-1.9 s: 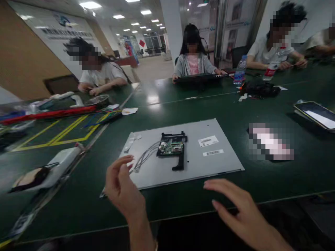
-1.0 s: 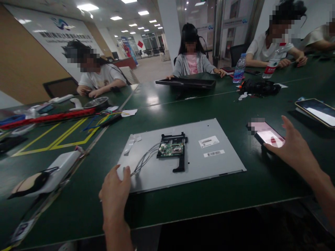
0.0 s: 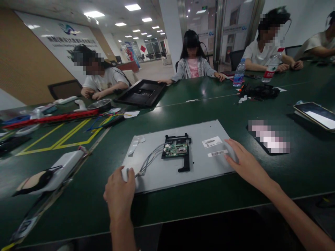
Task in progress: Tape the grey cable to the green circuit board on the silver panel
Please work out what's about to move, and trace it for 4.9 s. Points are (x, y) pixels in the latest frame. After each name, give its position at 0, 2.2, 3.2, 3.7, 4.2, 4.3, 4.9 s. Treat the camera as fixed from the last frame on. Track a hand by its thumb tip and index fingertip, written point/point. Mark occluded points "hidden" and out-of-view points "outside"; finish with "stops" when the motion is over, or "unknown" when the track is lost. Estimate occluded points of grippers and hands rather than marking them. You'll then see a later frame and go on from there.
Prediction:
metal-framed eyeglasses: hidden hidden (319, 149) (311, 147) (304, 145) stops

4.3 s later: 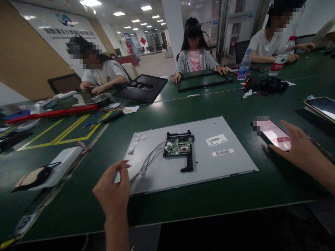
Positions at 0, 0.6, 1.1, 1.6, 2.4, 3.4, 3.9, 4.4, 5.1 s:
small white tape piece: (143, 137) (143, 137) (143, 137) (143, 137) (143, 137) (160, 131) (192, 130) stops
green circuit board in black bracket: (178, 147) (178, 147) (178, 147) (178, 147) (200, 144) stops
left hand: (124, 167)/(128, 163) (127, 164)/(121, 158) (135, 163)/(126, 155) (151, 158)/(145, 146) (189, 144)/(188, 128) (160, 133)/(161, 136) (190, 133)/(191, 134) (191, 133)/(193, 134) (191, 129)/(192, 132)
right hand: (269, 145)/(282, 123) (251, 145)/(253, 123) (237, 142)/(236, 127) (208, 145)/(204, 125) (210, 150)/(203, 128) (212, 150)/(206, 127) stops

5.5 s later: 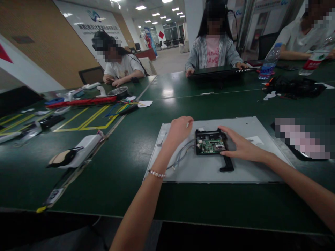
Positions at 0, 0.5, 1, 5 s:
long white tape strip: (162, 139) (161, 138) (185, 153) (186, 156)
left hand: (189, 124)/(192, 124) (163, 134)/(166, 131) (183, 145)/(183, 144) (186, 157)/(184, 149)
right hand: (223, 153)/(219, 127) (223, 151)/(220, 127) (216, 153)/(209, 132) (255, 230)/outside

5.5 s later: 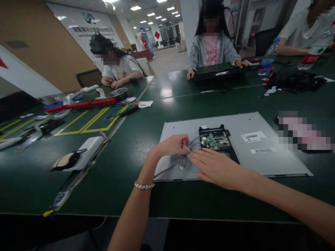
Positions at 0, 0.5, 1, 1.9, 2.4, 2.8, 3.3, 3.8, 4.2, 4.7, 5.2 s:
long white tape strip: (187, 150) (189, 153) (189, 154) (189, 152) (188, 151) (189, 153) (190, 155) stops
left hand: (190, 154)/(188, 146) (186, 148)/(184, 144) (186, 149)/(183, 145) (182, 145)/(182, 143) (188, 150)/(185, 145) (187, 150)/(185, 145) (188, 150)/(186, 149) (189, 153)/(185, 149) stops
right hand: (196, 175)/(190, 160) (196, 181)/(191, 163) (198, 179)/(193, 165) (199, 178)/(194, 167) (197, 177)/(189, 160) (195, 180)/(191, 163) (197, 180)/(192, 166) (198, 178)/(193, 168) (199, 178)/(194, 168) (196, 195)/(193, 169) (198, 185)/(193, 173)

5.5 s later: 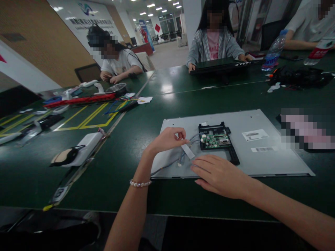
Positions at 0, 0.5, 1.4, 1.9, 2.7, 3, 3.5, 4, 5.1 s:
long white tape strip: (188, 151) (186, 147) (167, 136) hidden hidden hidden (165, 135) stops
small white tape piece: (204, 124) (204, 124) (204, 124) (204, 125) (237, 119) stops
left hand: (188, 142)/(184, 141) (183, 133)/(182, 135) (167, 128)/(170, 127) (171, 129)/(173, 125) (175, 127)/(177, 123) (189, 131)/(188, 118) (203, 153)/(199, 126) (205, 146)/(199, 120) (202, 152)/(203, 121)
right hand: (196, 183)/(191, 172) (197, 182)/(193, 175) (202, 170)/(195, 161) (207, 126)/(204, 124) (241, 122)/(235, 120) (239, 123)/(236, 116) (238, 128)/(237, 118) (237, 124)/(237, 115) (237, 118)/(237, 120)

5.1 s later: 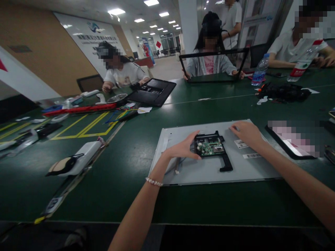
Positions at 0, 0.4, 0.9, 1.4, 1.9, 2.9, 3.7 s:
small white tape piece: (231, 128) (231, 125) (211, 131) stops
left hand: (200, 159)/(200, 131) (199, 160)/(200, 131) (200, 160)/(200, 131) (201, 160)/(201, 131) (200, 159)/(201, 131) (170, 126)/(172, 122) (169, 136)/(170, 136)
right hand: (232, 128)/(232, 129) (230, 126)/(231, 128) (213, 133)/(211, 134) (213, 134)/(210, 136) (214, 134)/(209, 135) (215, 131)/(211, 133) (217, 132)/(212, 134)

